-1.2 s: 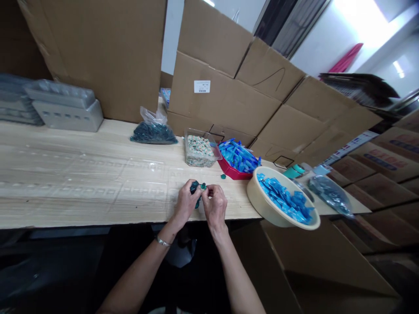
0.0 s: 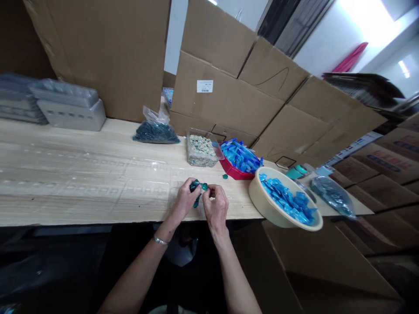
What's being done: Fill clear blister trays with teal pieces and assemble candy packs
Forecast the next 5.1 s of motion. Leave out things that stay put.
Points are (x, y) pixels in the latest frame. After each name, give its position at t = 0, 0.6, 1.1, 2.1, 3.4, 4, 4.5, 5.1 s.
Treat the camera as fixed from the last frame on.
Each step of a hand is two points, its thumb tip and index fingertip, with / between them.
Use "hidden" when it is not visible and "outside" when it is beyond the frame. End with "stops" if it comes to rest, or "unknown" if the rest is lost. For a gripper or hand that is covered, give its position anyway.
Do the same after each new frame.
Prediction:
small teal piece: (204, 187) (204, 187) (206, 189) (224, 176) hidden hidden hidden hidden
small teal piece: hidden hidden hidden hidden (208, 184) (224, 175) stops
right hand: (209, 190)/(206, 188) (210, 189)/(209, 182) (209, 193)/(206, 186) (222, 176)/(218, 174) (213, 187)/(211, 184) (226, 176)/(222, 174) (227, 174)/(224, 172) (225, 175)/(221, 175)

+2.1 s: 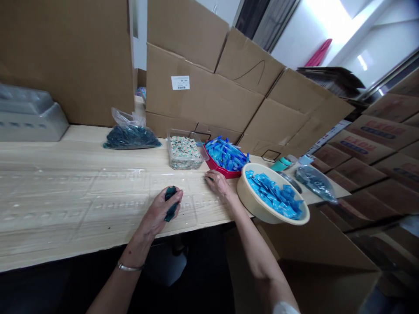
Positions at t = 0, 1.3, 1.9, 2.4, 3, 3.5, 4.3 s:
small teal piece: hidden (187, 193) (209, 177) stops
right hand: (207, 178)/(204, 177) (194, 195)/(191, 192) (212, 178)/(208, 176) (212, 176)/(209, 174) (211, 177)/(207, 177) (208, 178)/(203, 179) (208, 177)/(208, 177)

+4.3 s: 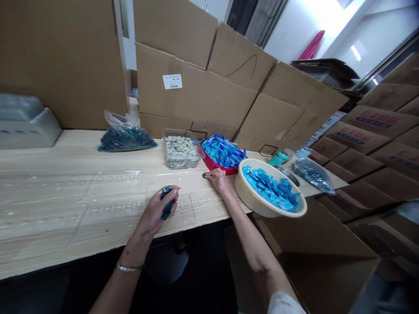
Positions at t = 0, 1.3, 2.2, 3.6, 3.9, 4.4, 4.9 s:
small teal piece: hidden (178, 188) (181, 191) (179, 195) (179, 196) (199, 174) (200, 175)
left hand: (177, 191)/(179, 190) (179, 192)/(180, 190) (180, 195)/(181, 196) stops
right hand: (205, 175)/(205, 175) (183, 190)/(183, 184) (185, 195)/(180, 190) (184, 197)/(178, 192) (184, 196)/(181, 193) (203, 175)/(200, 172) (204, 176)/(201, 175)

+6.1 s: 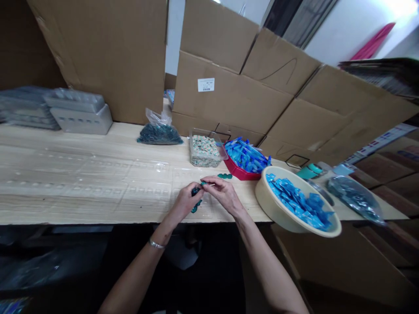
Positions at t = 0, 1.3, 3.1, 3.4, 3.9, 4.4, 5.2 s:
handful of teal pieces: (195, 196) (192, 194) (191, 194) (189, 192) (191, 194) (191, 193) (187, 193)
small teal piece: (202, 184) (217, 175) (213, 175) stops
small teal piece: hidden hidden (196, 182) (196, 179) (202, 181) (199, 183) (210, 174)
left hand: (202, 190)/(203, 190) (201, 185)/(201, 182) (194, 178)/(198, 178) (197, 183)/(196, 179) (201, 185)/(201, 182) (197, 186)/(199, 181) (197, 183)/(195, 185)
right hand: (204, 187)/(201, 182) (218, 174)/(215, 174) (198, 182)/(197, 179) (201, 182)/(200, 177) (206, 185)/(199, 180) (204, 187)/(200, 188) (213, 173)/(211, 171)

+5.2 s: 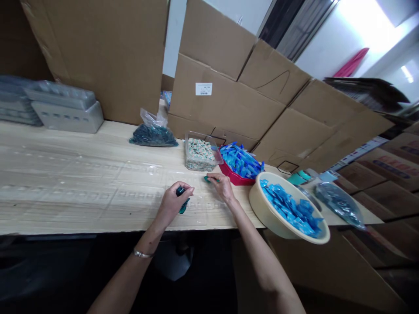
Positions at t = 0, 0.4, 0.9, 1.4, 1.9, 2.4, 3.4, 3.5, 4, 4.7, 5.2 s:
handful of teal pieces: (182, 198) (177, 196) (173, 196) (173, 194) (174, 194) (165, 191) (168, 191) (167, 193) (168, 190) (172, 189) (173, 189)
small teal piece: hidden hidden hidden (185, 184) (191, 182) (194, 179) (189, 179) stops
left hand: (192, 188)/(190, 190) (185, 181)/(186, 185) (176, 178)/(179, 183) (184, 183)/(183, 184) (183, 184)/(182, 185) (175, 179)/(175, 182) (166, 176)/(173, 180) (163, 176)/(171, 181) (179, 183)/(181, 186) (183, 185)/(183, 187) (181, 188)/(184, 187)
right hand: (209, 178)/(207, 176) (205, 180)/(202, 179) (177, 198)/(174, 189) (187, 185)/(187, 181) (196, 183)/(196, 177) (194, 180)/(193, 178) (176, 199)/(175, 192) (168, 207)/(164, 200) (185, 183)/(184, 181) (186, 185)/(185, 184) (189, 186)/(185, 182)

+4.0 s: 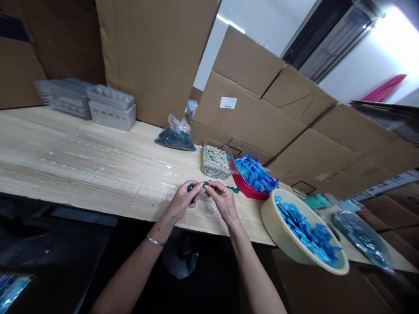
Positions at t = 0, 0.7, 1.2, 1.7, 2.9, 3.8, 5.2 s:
left hand: (202, 185)/(202, 188) (203, 187)/(203, 189) (201, 190)/(203, 190) (201, 190)/(202, 188) (185, 173)/(191, 178) (181, 175)/(189, 179) (200, 186)/(203, 182)
right hand: (206, 186)/(205, 184) (206, 188)/(205, 187) (208, 190)/(204, 185) (204, 193)/(200, 188) (206, 182)/(203, 180) (197, 183)/(199, 180) (203, 188)/(202, 186)

